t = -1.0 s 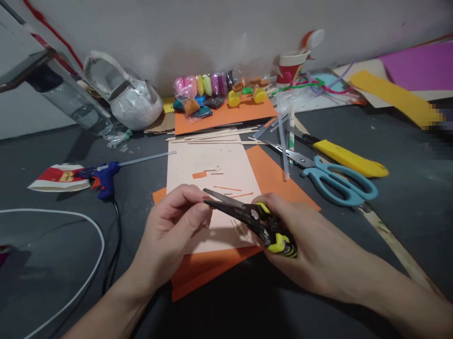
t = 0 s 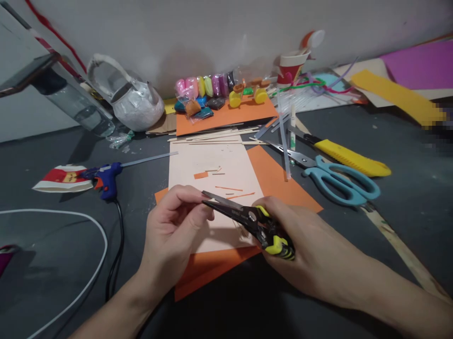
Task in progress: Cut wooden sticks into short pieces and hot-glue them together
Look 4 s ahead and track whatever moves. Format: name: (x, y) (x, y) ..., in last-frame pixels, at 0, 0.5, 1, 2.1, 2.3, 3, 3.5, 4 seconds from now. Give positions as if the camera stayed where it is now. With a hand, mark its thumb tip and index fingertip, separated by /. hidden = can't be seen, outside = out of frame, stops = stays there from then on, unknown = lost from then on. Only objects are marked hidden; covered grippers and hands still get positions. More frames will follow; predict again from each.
bunch of short wooden sticks: (210, 201) (214, 206) (212, 201) (211, 203) (213, 209) (212, 205) (212, 203) (215, 208)
left hand: (207, 203)/(206, 201) (212, 204)/(208, 211) (211, 203)/(209, 203) (213, 206)/(210, 209) (214, 208)/(212, 214) (210, 207)/(215, 211) (209, 205)/(218, 208) (209, 206)/(217, 219)
right hand: (265, 240)/(260, 229) (278, 237)/(267, 229) (269, 242)/(262, 229) (272, 241)/(266, 233) (276, 243)/(269, 234) (270, 242)/(265, 232) (266, 238)/(264, 227) (272, 235)/(267, 229)

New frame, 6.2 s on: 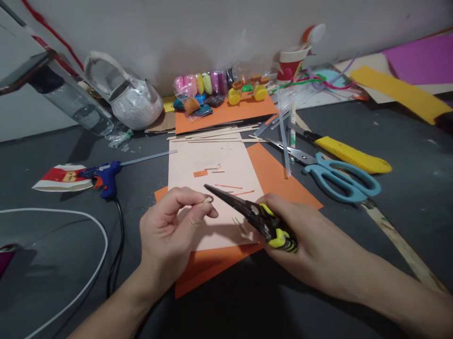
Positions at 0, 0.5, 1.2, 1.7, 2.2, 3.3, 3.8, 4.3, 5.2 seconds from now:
left hand: (207, 202)/(209, 208) (208, 203)/(212, 209) (209, 201)/(212, 207) (207, 199)/(217, 210) (211, 202)/(218, 220) (210, 200)/(216, 216) (210, 198)/(210, 214) (206, 195)/(213, 203) (211, 201)/(219, 203)
right hand: (266, 235)/(263, 227) (268, 237)/(266, 231) (270, 238)/(267, 231) (267, 235)/(266, 224) (277, 237)/(272, 229) (270, 231)/(266, 225) (268, 238)/(271, 232) (263, 230)/(262, 218) (264, 235)/(265, 224)

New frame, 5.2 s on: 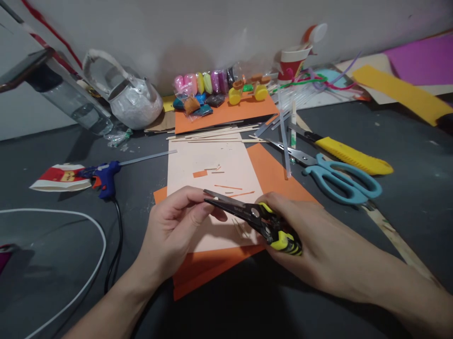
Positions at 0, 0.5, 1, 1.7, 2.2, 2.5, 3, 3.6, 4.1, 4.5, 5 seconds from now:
black and yellow scissors: (259, 218) (259, 214) (260, 218) (259, 217) (260, 219) (261, 212) (259, 219) (275, 181) (281, 186) stops
bunch of short wooden sticks: (214, 200) (213, 202) (215, 201) (212, 200) (213, 201) (212, 201) (213, 200) (224, 212) (220, 207) (224, 209) (232, 215)
left hand: (210, 202)/(218, 205) (212, 203)/(217, 207) (211, 202)/(223, 209) (206, 198)/(218, 209) (208, 198)/(217, 215) (207, 197)/(215, 207) (209, 200)/(213, 210) (226, 213)/(224, 222) (228, 208)/(219, 216) (232, 212)/(224, 221) (240, 218)/(235, 218)
right hand: (264, 237)/(264, 226) (268, 232)/(266, 225) (271, 238)/(269, 229) (266, 234)/(266, 225) (274, 235)/(271, 229) (267, 228)/(266, 223) (274, 234)/(269, 228) (270, 194)/(286, 183) (239, 225)/(246, 226) (253, 225)/(249, 228) (237, 220)/(245, 229)

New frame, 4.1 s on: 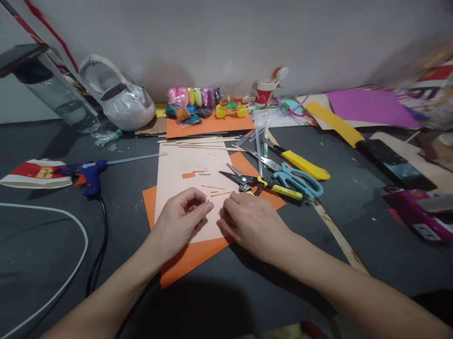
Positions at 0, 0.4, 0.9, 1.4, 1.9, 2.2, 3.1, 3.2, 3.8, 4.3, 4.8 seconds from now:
bunch of short wooden sticks: (207, 201) (211, 203) (217, 207) (216, 214) (218, 219) (214, 220) (219, 221) (220, 218) (220, 220) stops
left hand: (214, 201)/(206, 208) (217, 205)/(210, 213) (223, 208)/(220, 210) (220, 204)/(217, 212) (224, 209)/(218, 219) (223, 205)/(217, 218) (225, 213)/(218, 237) (225, 214)/(223, 234) (226, 215)/(219, 237) (229, 214)/(225, 234) (229, 216)/(223, 236)
right hand: (222, 218)/(228, 220) (234, 218)/(230, 221) (221, 211)/(227, 218) (215, 216)/(217, 228) (213, 217)/(227, 228) (212, 232)/(215, 202) (216, 227)/(206, 208) (217, 226)/(208, 206) (218, 229)/(211, 204) (217, 233)/(212, 208) (218, 232)/(212, 212)

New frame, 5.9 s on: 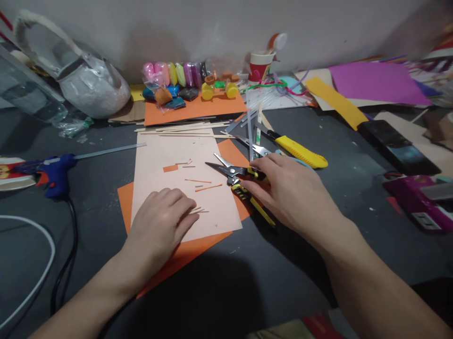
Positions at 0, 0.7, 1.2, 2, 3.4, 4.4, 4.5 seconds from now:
black and yellow scissors: (243, 180) (244, 176) (244, 176) (244, 176) (284, 162) (286, 165) (286, 165)
bunch of short wooden sticks: (198, 210) (196, 214) (196, 217) hidden (173, 222) (122, 243) (100, 248)
left hand: (197, 210)/(193, 212) (191, 213)/(188, 219) (188, 213)/(192, 216) (194, 216)/(197, 217) (176, 211)/(174, 225) (133, 216)/(126, 238) (116, 224)/(107, 241)
right hand: (244, 180)/(253, 174) (223, 227)/(226, 230) (222, 223)/(223, 229) (213, 225)/(216, 225) (287, 173)/(291, 153) (232, 240)/(229, 228) (239, 230)/(236, 230)

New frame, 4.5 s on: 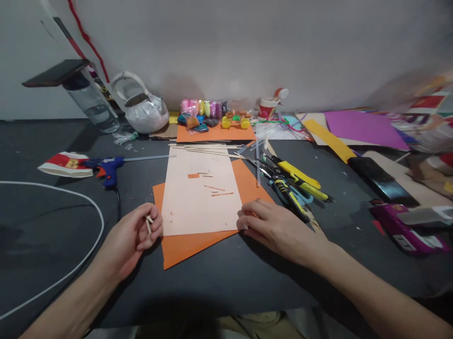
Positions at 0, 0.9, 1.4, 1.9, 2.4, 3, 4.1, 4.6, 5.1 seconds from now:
bunch of short wooden sticks: (149, 223) (147, 242) hidden hidden hidden hidden hidden hidden hidden
pale peach paper sheet: (202, 184) (204, 174) (204, 164) (200, 183) (203, 181) (201, 167) (203, 182) (203, 179) (217, 155)
orange paper sheet: (195, 242) (195, 242) (195, 242) (195, 242) (195, 242) (195, 242) (186, 227) (193, 221) (198, 169)
orange paper sheet: (248, 189) (248, 189) (248, 189) (248, 189) (248, 189) (248, 189) (247, 183) (245, 179) (254, 179)
left hand: (159, 208)/(153, 219) (171, 241)/(161, 231) (156, 194)/(163, 198) (182, 181)/(182, 171) (196, 184)/(201, 173) (181, 159)/(180, 155) (171, 238)/(174, 230) (179, 226)/(178, 224) unknown
right hand: (247, 228)/(244, 229) (252, 196)/(250, 206) (248, 152)/(246, 158) (244, 181)/(234, 184) (224, 189)/(212, 192) (247, 153)/(238, 156) (248, 210)/(245, 214) (248, 202)/(237, 193) (236, 152)/(241, 163)

